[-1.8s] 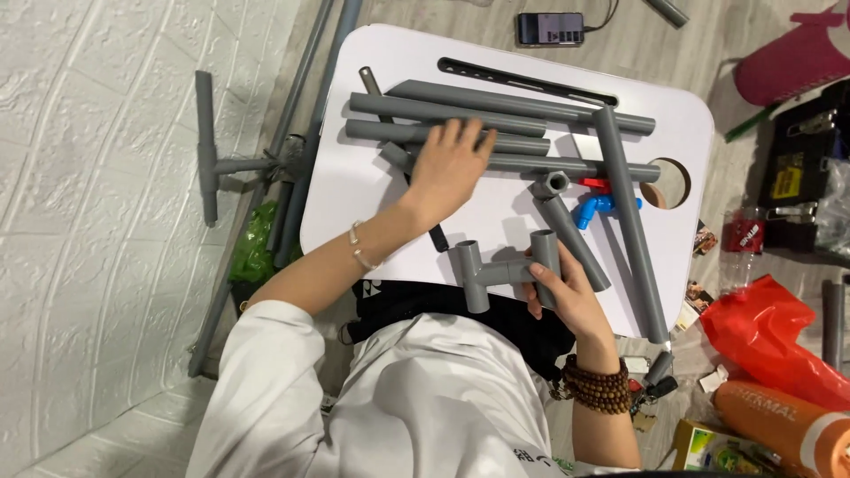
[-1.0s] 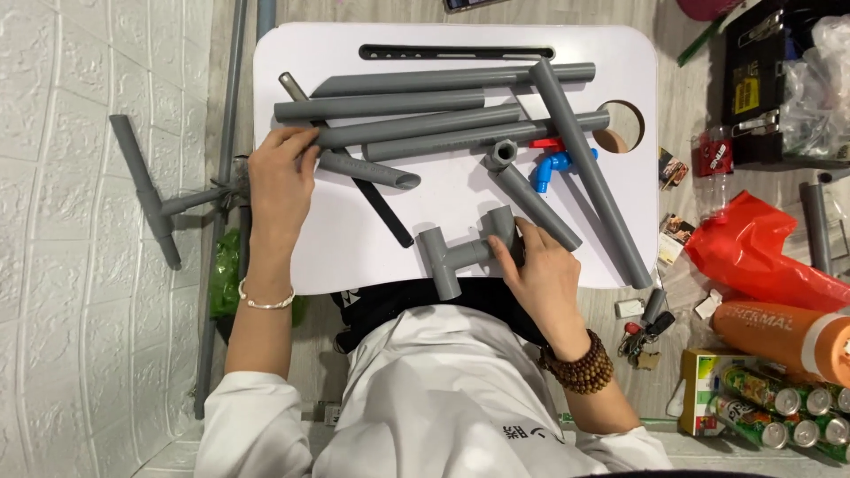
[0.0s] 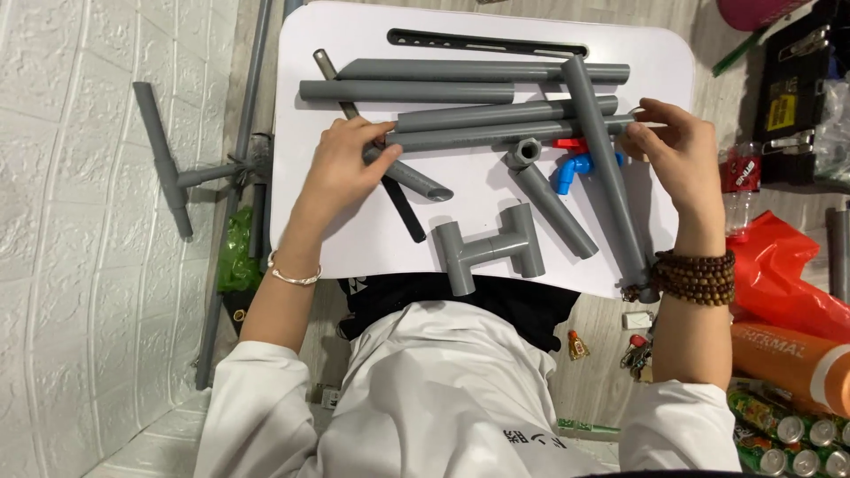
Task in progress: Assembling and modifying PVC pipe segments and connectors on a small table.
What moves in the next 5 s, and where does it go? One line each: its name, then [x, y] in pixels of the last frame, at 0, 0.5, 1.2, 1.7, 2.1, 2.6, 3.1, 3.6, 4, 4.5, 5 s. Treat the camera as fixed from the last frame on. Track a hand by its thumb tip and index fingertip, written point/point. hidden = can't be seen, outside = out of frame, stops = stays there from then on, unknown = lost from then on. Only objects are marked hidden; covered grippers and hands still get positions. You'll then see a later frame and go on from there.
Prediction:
medium gray PVC pipe: [406, 92] [406, 92] [450, 89] [468, 94] [477, 97] [463, 94] [456, 97] [457, 92] [463, 95] [462, 98] [447, 105]
medium gray PVC pipe: [506, 114] [506, 114] [497, 109] [495, 117] [488, 119] [468, 116] [458, 120] [459, 115] [464, 117] [463, 118] [450, 122]
gray PVC pipe with printed text: [510, 133] [484, 127] [467, 140] stops
long gray PVC pipe: [607, 173] [607, 173] [607, 173] [607, 173] [607, 173] [607, 173] [652, 168] [613, 177] stops
left hand: [396, 150]/[393, 129] [361, 132]/[357, 108] [348, 107]/[363, 88] [357, 113]/[360, 88] [375, 123]/[377, 112] [356, 115]/[362, 111] [348, 114]/[352, 104] [346, 113]/[350, 102] [353, 116]/[357, 106] [353, 117]/[356, 108] [334, 129]/[344, 119]
right hand: [632, 132]/[643, 106] [622, 133]/[617, 113] [606, 118]/[613, 95] [605, 118]/[610, 96] [592, 113]/[598, 96] [601, 101]/[593, 92] [659, 102]/[675, 97] [611, 108]/[609, 91] [571, 109]/[575, 93] [570, 112]/[571, 103] [591, 98]/[584, 92]

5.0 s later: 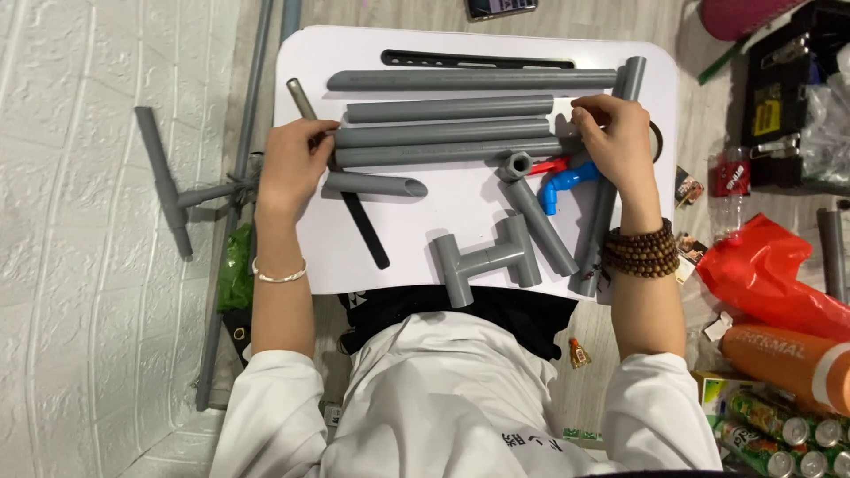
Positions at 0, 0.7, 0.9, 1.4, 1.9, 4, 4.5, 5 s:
medium gray PVC pipe: [444, 133] [450, 134] [451, 139] [406, 38] stops
long gray PVC pipe with slanted tip: [473, 80] [472, 88] [473, 94] outside stops
left hand: [329, 139]/[340, 129] [337, 133]/[347, 131] [340, 134]/[350, 133] [331, 125]/[330, 121] [322, 111]/[322, 108] [316, 105]/[297, 93] [303, 103]/[295, 94] [347, 37]/[338, 74]
right hand: [579, 111]/[573, 105] [589, 108]/[580, 96] [601, 102]/[589, 91] [606, 72]/[600, 61] [530, 32]/[524, 21] unknown

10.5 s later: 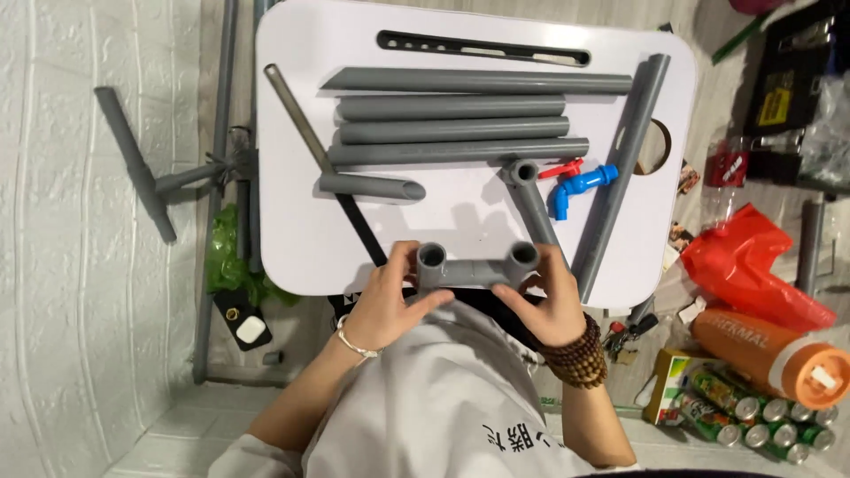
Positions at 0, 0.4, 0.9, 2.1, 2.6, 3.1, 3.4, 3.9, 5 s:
gray H-shaped PVC tee assembly: [475, 271] [460, 316] [444, 303] [449, 252] [453, 261] [422, 281] stops
long gray PVC pipe: [620, 177] [620, 177] [620, 177] [625, 189] [635, 217] [560, 277] stops
blue plastic tap with red handle: [579, 183] [579, 183] [579, 183] [579, 183] [579, 183] [579, 163] [588, 168] [642, 152] [511, 214]
small gray threaded PVC adapter: [522, 173] [522, 173] [522, 173] [522, 173] [522, 173] [522, 173] [522, 173] [502, 150] [435, 221]
left hand: [447, 294]/[427, 254] [450, 338]/[459, 303] [440, 314]/[441, 282] [444, 258]/[446, 224] [443, 260]/[446, 227] [437, 275]/[439, 211] [417, 212]/[421, 174] [490, 175]/[518, 142] [462, 259]/[470, 232]
right hand: [495, 284]/[516, 252] [474, 331]/[478, 299] [457, 311]/[460, 278] [537, 229]/[566, 200] [545, 226]/[565, 210] [582, 197]/[575, 164] [589, 185]/[595, 168] [645, 177]/[661, 160] [501, 251]/[527, 219]

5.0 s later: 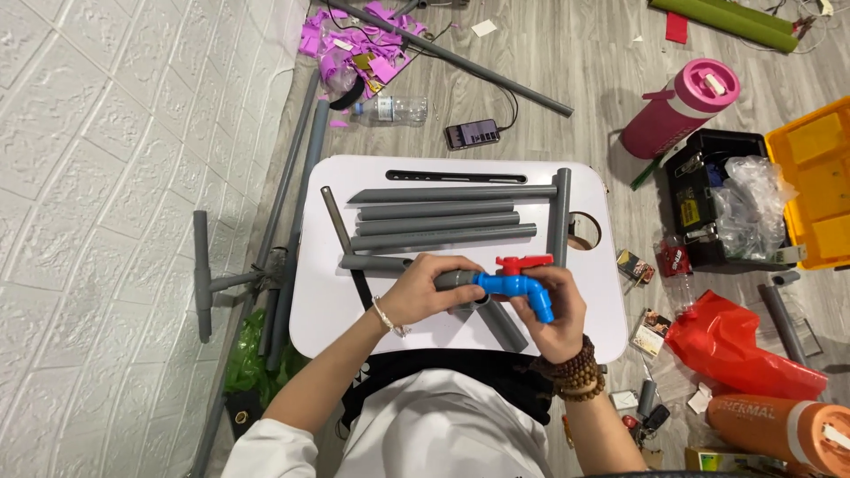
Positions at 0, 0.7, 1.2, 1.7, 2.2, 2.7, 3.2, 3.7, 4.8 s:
gray H-shaped PVC tee assembly: [467, 300] [467, 300] [467, 300] [467, 300] [467, 300] [467, 300] [467, 300] [463, 251] [448, 273]
blue plastic tap with red handle: [515, 284] [496, 326] [476, 326] [475, 312] [480, 323] [473, 334] [441, 352] [486, 337] [424, 284]
small gray threaded PVC adapter: [456, 280] [446, 323] [425, 327] [431, 316] [429, 318] [423, 331] [394, 338] [434, 323] [398, 313]
left hand: [480, 294]/[485, 277] [469, 344]/[466, 312] [452, 340]/[455, 315] [457, 336]/[454, 306] [450, 328]/[453, 311] [450, 338]/[449, 316] [424, 361]/[426, 333] [456, 337]/[443, 250] [398, 291]/[417, 283]
right hand: [510, 296]/[527, 269] [493, 347]/[487, 311] [517, 327]/[512, 276] [526, 322]/[497, 335] [520, 332]/[513, 299] [514, 360]/[493, 331] [502, 300]/[524, 254] [501, 254]/[500, 248] [466, 293]/[475, 274]

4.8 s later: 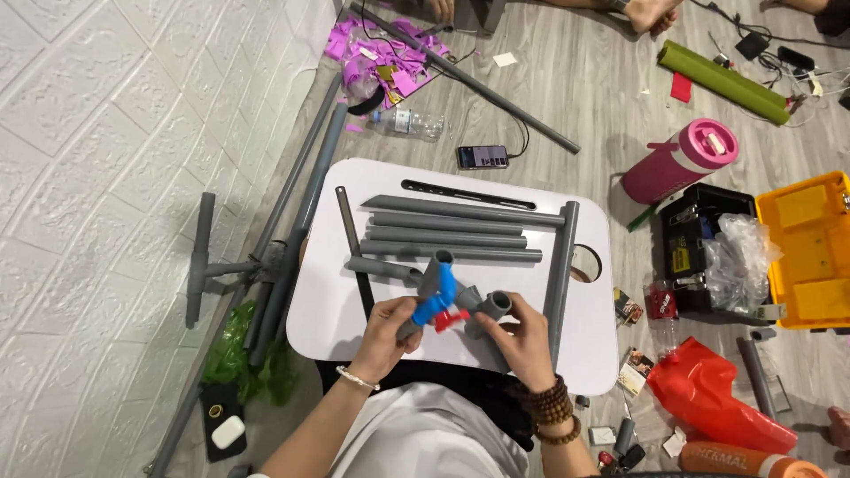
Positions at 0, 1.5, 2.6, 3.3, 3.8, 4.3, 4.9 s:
blue plastic tap with red handle: [438, 303] [479, 362] [503, 375] [492, 394] [489, 421] [464, 425] [458, 408]
small gray threaded PVC adapter: [409, 327] [434, 352] [468, 363] [450, 376] [454, 402] [438, 413] [434, 402]
left hand: [413, 306]/[432, 300] [433, 313]/[459, 334] [468, 341]/[482, 345] [471, 367]/[466, 374] [468, 432]/[463, 412] [440, 440]/[430, 428] [435, 415]/[429, 406]
right hand: [478, 317]/[489, 300] [508, 403]/[501, 375] [544, 402]/[520, 372] [499, 406]/[491, 435] [482, 433]/[480, 408] [458, 429]/[473, 418] [450, 424]/[463, 413]

